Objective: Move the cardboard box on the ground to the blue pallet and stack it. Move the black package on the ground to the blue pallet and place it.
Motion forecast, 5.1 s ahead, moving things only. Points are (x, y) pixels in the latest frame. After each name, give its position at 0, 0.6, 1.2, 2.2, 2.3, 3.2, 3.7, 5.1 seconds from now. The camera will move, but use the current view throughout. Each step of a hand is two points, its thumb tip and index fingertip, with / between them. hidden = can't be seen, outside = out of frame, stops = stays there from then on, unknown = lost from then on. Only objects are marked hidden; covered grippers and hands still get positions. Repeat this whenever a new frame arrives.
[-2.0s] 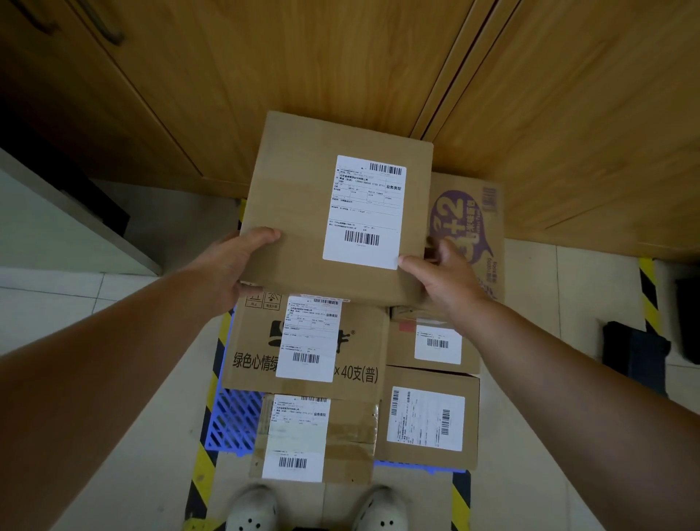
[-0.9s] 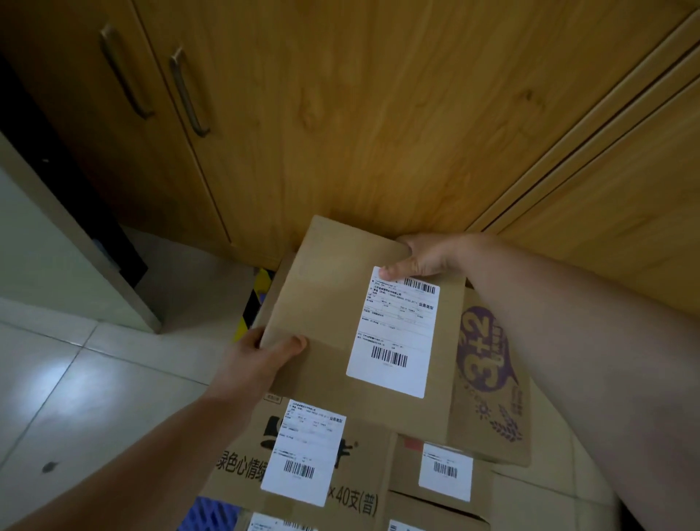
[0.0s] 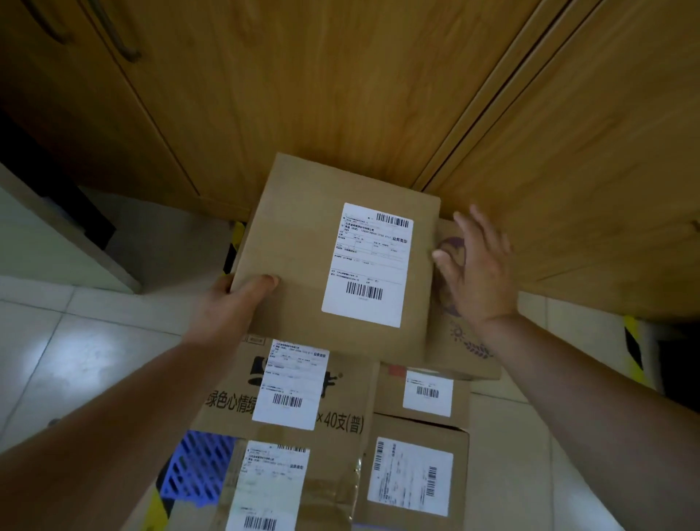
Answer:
plain cardboard box with shipping label: (337, 255) (306, 245) (291, 237) (311, 234) stops
left hand: (274, 276)/(264, 275) (369, 375)/(366, 273) (361, 352)/(398, 275) outside unknown
right hand: (435, 246)/(455, 218) (438, 372)/(467, 315) (430, 378)/(467, 320) outside unknown

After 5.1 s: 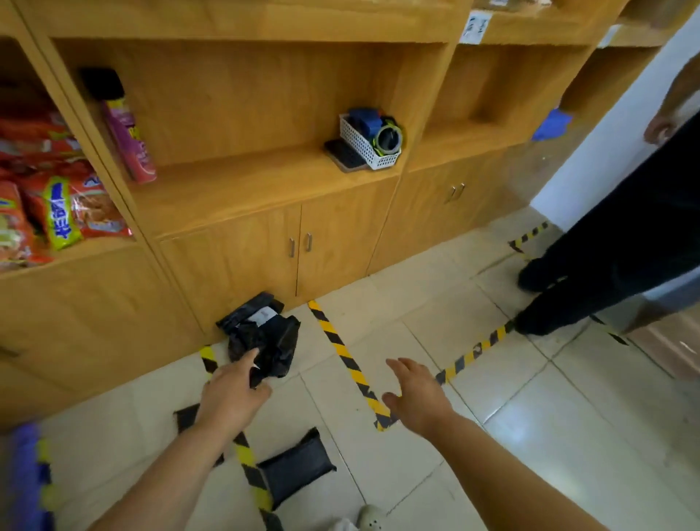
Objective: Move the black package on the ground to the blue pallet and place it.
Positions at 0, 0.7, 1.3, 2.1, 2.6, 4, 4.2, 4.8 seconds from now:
black plastic package with shipping label: (295, 467) (295, 467) (294, 467) (290, 456) (274, 409) (170, 347) (173, 351) (220, 448)
left hand: (270, 379)/(253, 343) (272, 453)/(255, 437) (269, 467)/(253, 453) (270, 460)/(262, 458) (241, 417)/(228, 414) (55, 442)/outside (72, 457)/outside (219, 514)/(184, 496)
right hand: (385, 388)/(387, 355) (338, 416)/(326, 407) (315, 444)/(314, 439) (303, 437)/(306, 430) (290, 381)/(295, 378) (225, 333)/(224, 330) (226, 326)/(229, 292) (224, 387)/(176, 357)

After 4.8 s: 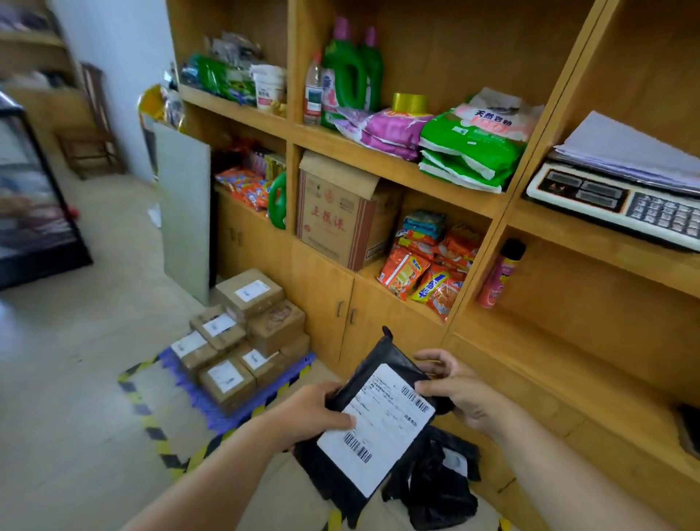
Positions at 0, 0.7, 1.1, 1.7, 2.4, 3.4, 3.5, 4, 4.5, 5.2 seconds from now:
black plastic package with shipping label: (372, 427) (171, 365) (123, 328) (162, 272) (196, 285) (238, 356) stops
left hand: (359, 421)/(359, 401) (149, 370)/(145, 371) (114, 329)/(112, 340) (155, 273)/(152, 282) (177, 284)/(202, 261) (216, 362)/(236, 340) (218, 362)/(237, 340) (224, 355)/(237, 343) (224, 357)/(239, 340) (286, 403)/(300, 393)
right hand: (411, 392)/(410, 361) (179, 367)/(225, 336) (81, 353)/(153, 323) (138, 285)/(190, 263) (171, 296)/(216, 278) (224, 372)/(251, 357) (228, 371)/(252, 351) (234, 364)/(260, 351) (237, 366)/(261, 352) (310, 442)/(330, 436)

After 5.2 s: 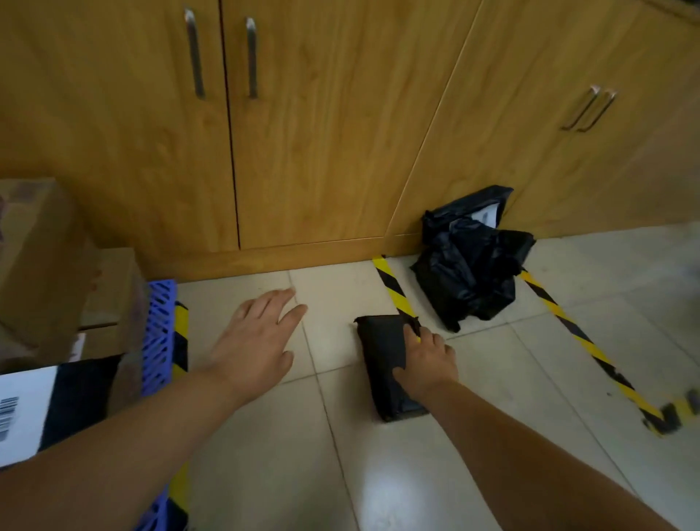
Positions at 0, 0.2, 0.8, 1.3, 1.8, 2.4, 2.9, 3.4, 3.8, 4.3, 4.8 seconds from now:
black plastic package with shipping label: (390, 365) (395, 361) (382, 353) (303, 317) (223, 311) (147, 343) (111, 360) (60, 416) outside outside outside
left hand: (283, 365)/(295, 314) (295, 377)/(313, 328) (305, 375)/(319, 335) (267, 279)/(237, 248) (134, 327)/(129, 272) outside outside outside outside outside outside
right hand: (393, 364)/(408, 319) (390, 383)/(426, 345) (385, 389)/(427, 354) (337, 383)/(360, 311) (260, 367)/(278, 273) (134, 385)/(120, 368) (92, 430)/(91, 302) (7, 519)/outside outside outside outside

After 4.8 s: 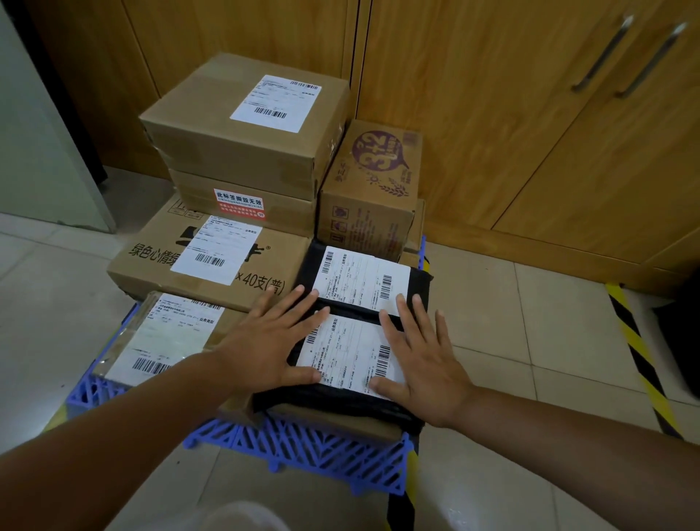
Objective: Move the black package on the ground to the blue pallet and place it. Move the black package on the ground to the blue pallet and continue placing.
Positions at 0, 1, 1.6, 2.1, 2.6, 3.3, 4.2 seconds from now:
black plastic package with shipping label: (345, 359) (344, 359) (342, 360) (374, 355) stops
left hand: (323, 374)/(328, 299) (323, 328)/(303, 268) (266, 310)/(258, 279) (338, 278)/(325, 245) outside outside outside
right hand: (370, 380)/(387, 307) (389, 315)/(423, 283) (334, 335)/(341, 279) (376, 298)/(384, 253) outside outside outside

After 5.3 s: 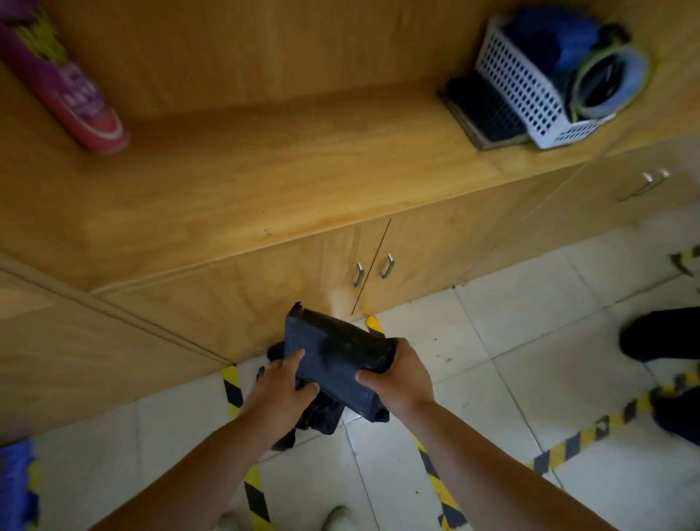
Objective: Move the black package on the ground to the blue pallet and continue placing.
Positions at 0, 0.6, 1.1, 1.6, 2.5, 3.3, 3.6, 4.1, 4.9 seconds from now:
black plastic package with shipping label: (337, 359) (203, 422) outside hidden hidden hidden hidden outside outside
left hand: (318, 379)/(300, 342) (178, 460)/(182, 455) unknown
right hand: (356, 373)/(378, 341) outside unknown

